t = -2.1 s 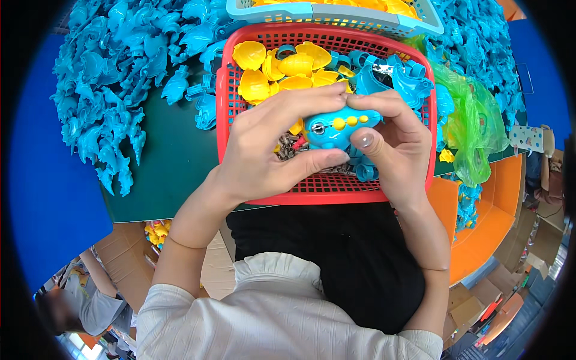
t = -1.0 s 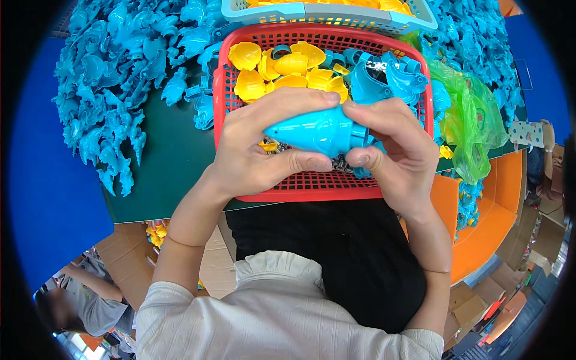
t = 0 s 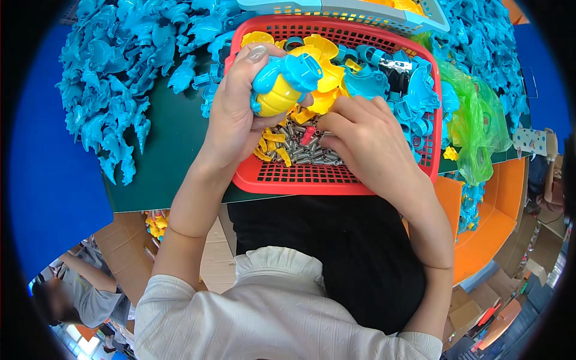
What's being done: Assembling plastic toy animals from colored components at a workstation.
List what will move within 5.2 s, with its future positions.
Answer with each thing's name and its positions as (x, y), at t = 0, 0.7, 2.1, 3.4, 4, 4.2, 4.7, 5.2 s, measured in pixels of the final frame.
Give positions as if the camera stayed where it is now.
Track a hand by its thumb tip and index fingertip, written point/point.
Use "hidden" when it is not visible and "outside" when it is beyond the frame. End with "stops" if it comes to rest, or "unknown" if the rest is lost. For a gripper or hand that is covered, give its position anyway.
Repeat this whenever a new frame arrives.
blue and yellow toy dinosaur: (284, 83) (295, 84) (333, 94) (327, 111) (327, 97) (336, 117) (341, 141) (339, 140)
left hand: (251, 48)/(285, 52) (266, 50)/(297, 57) (315, 88)/(328, 65) (331, 166)/(326, 63) (326, 131)/(278, 22) (324, 169)/(322, 63) (336, 175)/(346, 115) (335, 175)/(341, 113)
right hand: (333, 139)/(335, 132) (365, 140)/(367, 127) (344, 123)/(356, 90) (338, 156)/(357, 87) (339, 170)/(369, 81) (336, 164)/(362, 81) (339, 166)/(359, 104) (336, 168)/(357, 108)

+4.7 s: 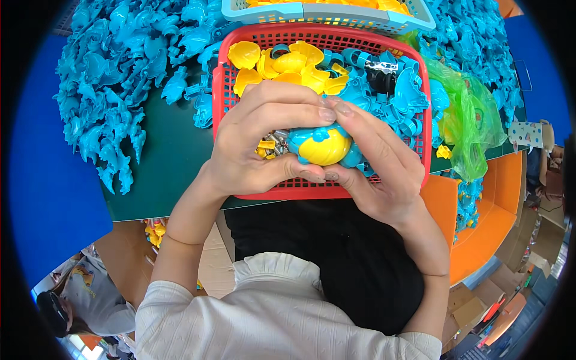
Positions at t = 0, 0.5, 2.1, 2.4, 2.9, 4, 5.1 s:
blue and yellow toy dinosaur: (324, 144) (322, 143) (332, 134) (320, 101) (323, 114) (326, 109) (312, 102)
left hand: (322, 178)/(326, 119) (320, 178)/(322, 117) (307, 172)/(310, 81) (297, 105)/(281, 42) (325, 169)/(325, 79) (318, 151)/(290, 39) (317, 145)/(307, 68)
right hand: (324, 169)/(339, 107) (322, 171)/(338, 111) (325, 190)/(359, 116) (326, 161)/(355, 104) (334, 159)/(346, 91) (354, 152)/(362, 89) (327, 151)/(322, 135)

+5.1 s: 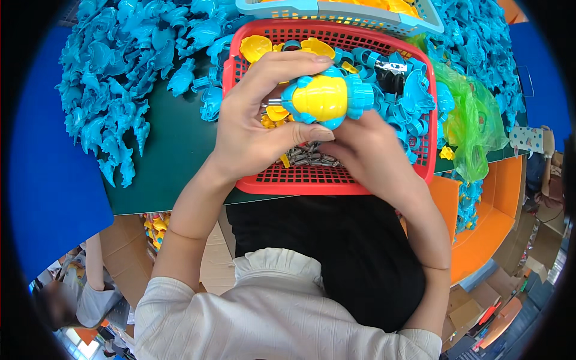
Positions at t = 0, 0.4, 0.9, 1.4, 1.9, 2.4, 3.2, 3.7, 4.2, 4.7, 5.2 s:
blue and yellow toy dinosaur: (325, 98) (329, 105) (321, 93) (537, 174) hidden hidden hidden hidden hidden hidden hidden
small blue plastic ring: hidden (378, 102) (361, 89) hidden hidden hidden hidden hidden hidden hidden hidden
blue dinosaur half shell: hidden hidden hidden hidden (209, 99) (170, 70) (327, 78) (348, 82) (212, 85) (209, 94) (209, 94)
blue dinosaur half shell: hidden hidden hidden hidden hidden hidden hidden hidden hidden (163, 73) (347, 121)
small metal spring pin: hidden hidden hidden hidden hidden hidden (367, 109) (370, 113) (380, 111) (368, 119) (381, 112)
left hand: (328, 140)/(321, 64) (328, 145)/(329, 74) (324, 131)/(322, 65) (322, 118)/(314, 58) (205, 94)/(205, 69) (163, 76)/(163, 62) (321, 90)/(322, 60) (320, 94)/(328, 63) (199, 74)/(187, 66) (149, 75)/(139, 59) (325, 125)/(339, 93)
right hand: (335, 147)/(330, 132) (371, 123)/(378, 80) (348, 126)/(363, 74) (539, 177)/(541, 159) (521, 166)/(520, 149) (325, 139)/(321, 129) (362, 118)/(371, 101) (366, 120)/(372, 109) (380, 119)/(385, 105) (366, 128)/(371, 115) (383, 124)/(390, 113)

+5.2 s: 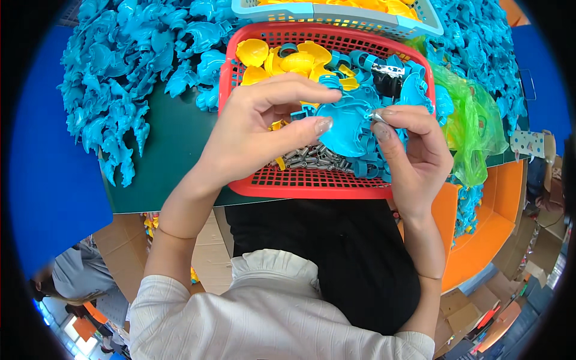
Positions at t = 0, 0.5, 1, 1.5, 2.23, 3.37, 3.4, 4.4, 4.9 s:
blue dinosaur half shell: (342, 126) (330, 124) (302, 111) (285, 106) (270, 109) (248, 53) (248, 54) (313, 118) (315, 123)
small metal spring pin: (377, 117) (360, 115) (339, 118) (329, 120) (317, 115) (273, 20) (276, 21) (334, 81) (334, 86)
left hand: (320, 130)/(335, 97) (319, 124)/(327, 98) (313, 110)/(301, 66) (321, 112)/(307, 91) (308, 107)/(291, 90) (239, 64)/(239, 28) (238, 64)/(241, 28) (333, 160)/(304, 84) (333, 163)/(305, 91)
right hand: (379, 129)/(387, 118) (367, 130)/(369, 120) (344, 132)/(349, 125) (334, 135)/(340, 128) (325, 127)/(330, 116) (303, 116)/(305, 106) (304, 114)/(306, 105) (361, 107)/(374, 76) (373, 100)/(384, 82)

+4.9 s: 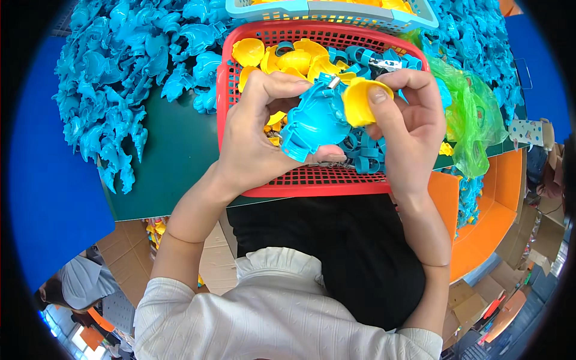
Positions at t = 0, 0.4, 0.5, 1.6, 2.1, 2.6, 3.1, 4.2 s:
blue dinosaur half shell: (317, 120) (331, 133) (325, 129) (316, 116) (317, 100) (297, 81) (313, 89) (276, 60)
small metal spring pin: (334, 82) hidden hidden hidden (350, 67) (279, 48) (295, 57) (249, 33)
yellow curved belly piece: (364, 102) (341, 98) (330, 101) (319, 88) (313, 76) (265, 82) (282, 87) (252, 72)
blue dinosaur half shell: (414, 89) (414, 89) (414, 89) (414, 89) (414, 89) (396, 86) (375, 84) (362, 57)
left hand: (336, 160)/(306, 88) (327, 156)/(328, 95) (330, 148)/(327, 91) (323, 129)/(320, 69) (315, 116)/(304, 62) (273, 75)/(293, 54) (294, 90)/(308, 63) (249, 61)/(266, 47)
right hand: (374, 95)/(383, 76) (362, 101)/(374, 85) (356, 106)/(360, 97) (347, 111)/(348, 88) (344, 117)/(345, 95) (378, 91)/(381, 75) (387, 80)/(391, 70) (306, 114)/(300, 105)

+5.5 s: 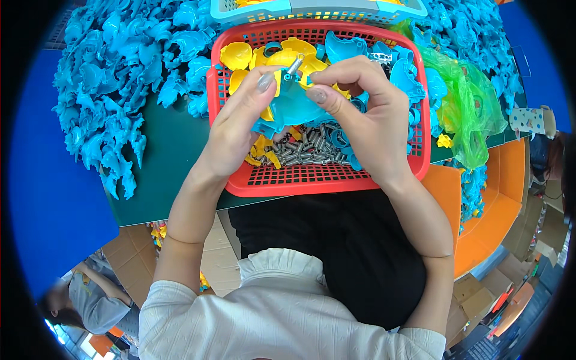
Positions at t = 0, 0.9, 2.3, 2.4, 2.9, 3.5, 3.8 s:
blue dinosaur half shell: (295, 106) (302, 106) (278, 80) (279, 77) (288, 77) (308, 93) (305, 99)
small metal spring pin: (295, 65) (300, 69) (259, 44) (259, 44) (258, 56) (311, 83) (323, 91)
yellow curved belly piece: (268, 99) (274, 102) (254, 94) (255, 90) (266, 89) (307, 116) (310, 120)
small yellow spine strip: (309, 82) (324, 78) (287, 58) (287, 56) (289, 54) (327, 73) (327, 72)
blue dinosaur half shell: (407, 79) (407, 79) (407, 79) (402, 70) (324, 68) (335, 90) (337, 92)
left hand: (271, 80)/(296, 78) (275, 82)/(290, 75) (242, 70)/(252, 52) (251, 71)/(259, 56) (276, 88)/(272, 57) (310, 138)/(297, 72) (311, 143)/(302, 79)
right hand: (318, 91)/(320, 79) (332, 89)/(334, 75) (415, 71)/(419, 60) (387, 60)/(393, 46) (341, 75)/(355, 54) (342, 130)/(346, 46) (357, 127)/(348, 52)

